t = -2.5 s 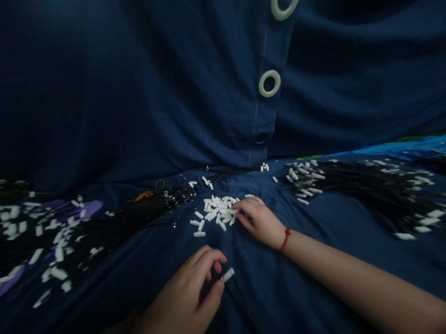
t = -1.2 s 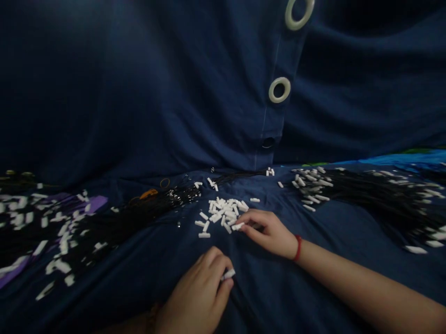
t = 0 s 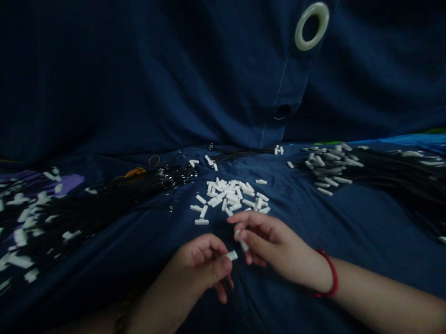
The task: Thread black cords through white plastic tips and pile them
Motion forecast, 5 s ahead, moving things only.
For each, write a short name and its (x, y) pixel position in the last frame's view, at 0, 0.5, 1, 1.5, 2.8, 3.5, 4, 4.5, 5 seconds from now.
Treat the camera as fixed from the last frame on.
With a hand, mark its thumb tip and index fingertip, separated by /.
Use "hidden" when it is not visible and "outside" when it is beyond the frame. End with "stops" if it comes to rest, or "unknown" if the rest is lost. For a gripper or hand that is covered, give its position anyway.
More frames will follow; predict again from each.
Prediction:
black cord bundle with white end connector: (240, 289) (235, 289) (238, 295) (237, 298) (233, 300) (227, 288) (222, 290) stops
white plastic tip: (242, 242) (235, 253) (235, 265) (234, 264) (233, 271) (218, 238) stops
left hand: (236, 257)/(232, 261) (235, 259)/(226, 264) (239, 269)/(228, 266) (239, 271)/(238, 260) (228, 274)/(234, 258) (212, 240)/(219, 231) stops
right hand: (239, 233)/(228, 225) (241, 250)/(233, 254) (238, 258)/(233, 265) (239, 262)/(236, 265) (233, 296)/(231, 300) unknown

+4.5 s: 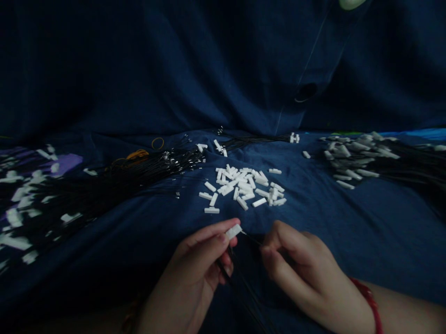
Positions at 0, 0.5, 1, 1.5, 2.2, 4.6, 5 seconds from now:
black cord bundle with white end connector: (242, 286) (241, 285) (241, 284) (243, 294) (247, 295) (248, 301) (248, 290)
white plastic tip: (233, 232) (233, 231) (235, 233) (241, 238) (246, 242) (235, 233) (235, 235)
left hand: (228, 235)/(233, 223) (229, 234)/(233, 222) (231, 235)/(235, 224) (236, 241)/(242, 233) (242, 243)/(249, 237) (233, 235)/(241, 223) (231, 235)/(239, 224)
right hand: (266, 250)/(271, 266) (267, 252)/(275, 270) (265, 252)/(273, 272) (257, 248)/(261, 268) (259, 253)/(263, 270) (335, 241)/(296, 222) (256, 246)/(257, 266)

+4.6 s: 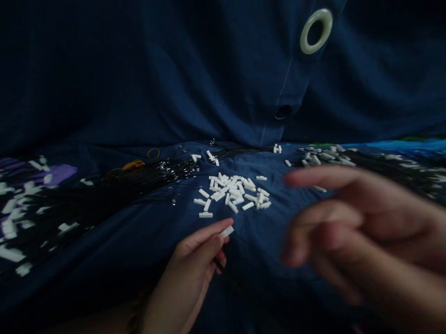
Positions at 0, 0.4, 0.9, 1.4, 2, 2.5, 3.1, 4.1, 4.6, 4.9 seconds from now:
white plastic tip: (226, 232) (227, 233) (227, 233) (230, 237) (233, 240) (228, 233) (228, 233) (233, 238) (224, 228) (223, 227)
left hand: (225, 233)/(232, 223) (223, 232)/(230, 224) (226, 236)/(231, 226) (225, 241)/(231, 227) (231, 243)/(237, 231) (223, 236)/(231, 223) (224, 236)/(229, 224) (230, 240)/(234, 228) (221, 228)/(227, 219) (221, 227)/(227, 219)
right hand: (292, 224)/(270, 215) (244, 241)/(245, 258) (243, 242)/(247, 264) (241, 244)/(248, 266) (243, 246)/(246, 260) (258, 266)/(253, 270) (259, 270)/(237, 274) (245, 257)/(239, 270) unknown

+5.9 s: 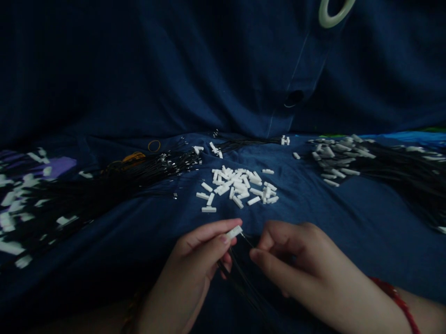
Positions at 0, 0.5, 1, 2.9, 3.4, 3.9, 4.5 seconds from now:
black cord bundle with white end connector: (243, 280) (245, 284) (250, 290) (249, 288) (258, 284) (259, 283) (248, 281)
white plastic tip: (234, 232) (237, 236) (241, 241) (242, 236) (237, 233) (236, 231) (233, 230)
left hand: (232, 232)/(238, 222) (233, 239)/(240, 227) (237, 244)/(245, 232) (241, 238)/(247, 227) (238, 235)/(244, 225) (236, 233)/(244, 222) (229, 230)/(235, 220)
right hand: (254, 252)/(261, 270) (253, 252)/(257, 264) (257, 257)/(260, 270) (264, 269)/(254, 278) unknown

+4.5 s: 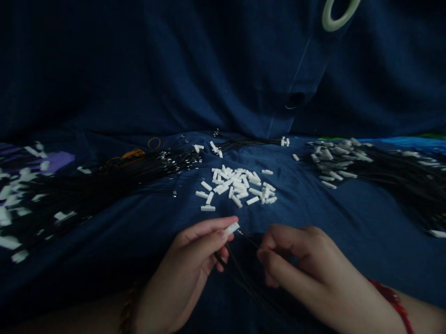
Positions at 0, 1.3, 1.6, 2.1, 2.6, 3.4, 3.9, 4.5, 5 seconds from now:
black cord bundle with white end connector: (245, 278) (248, 278) (253, 282) (257, 283) (242, 281) (239, 280) (248, 281) (244, 278) (242, 277)
left hand: (228, 228)/(234, 219) (233, 233)/(237, 220) (237, 232)/(238, 220) (240, 233)/(241, 220) (229, 236)/(236, 223) (225, 231)/(232, 219) (225, 228)/(232, 218) (226, 228)/(232, 217) (226, 232)/(233, 221)
right hand: (265, 254)/(268, 272) (255, 244)/(253, 262) (251, 236)/(253, 252) (253, 236)/(253, 246) (258, 257)/(254, 264) (262, 267)/(249, 265) unknown

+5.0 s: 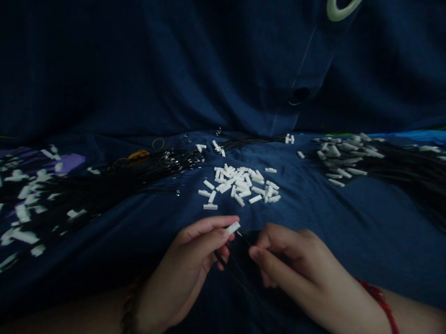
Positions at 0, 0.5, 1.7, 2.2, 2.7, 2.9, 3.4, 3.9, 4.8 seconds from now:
black cord bundle with white end connector: (242, 275) (242, 276) (245, 281) (252, 273) (255, 270) (246, 278) (245, 278) (245, 279) (245, 286)
white plastic tip: (233, 227) (234, 228) (237, 230) (232, 225) (234, 227) (234, 227) (233, 225) (234, 226) (241, 240)
left hand: (227, 230)/(234, 219) (229, 230)/(236, 220) (235, 233)/(241, 222) (233, 227)/(237, 217) (234, 231)/(241, 219) (232, 231)/(239, 220) (228, 226)/(236, 216) (233, 228)/(239, 217) (242, 245)/(249, 231)
right hand: (254, 252)/(261, 272) (253, 250)/(261, 270) (256, 269)/(263, 293) unknown

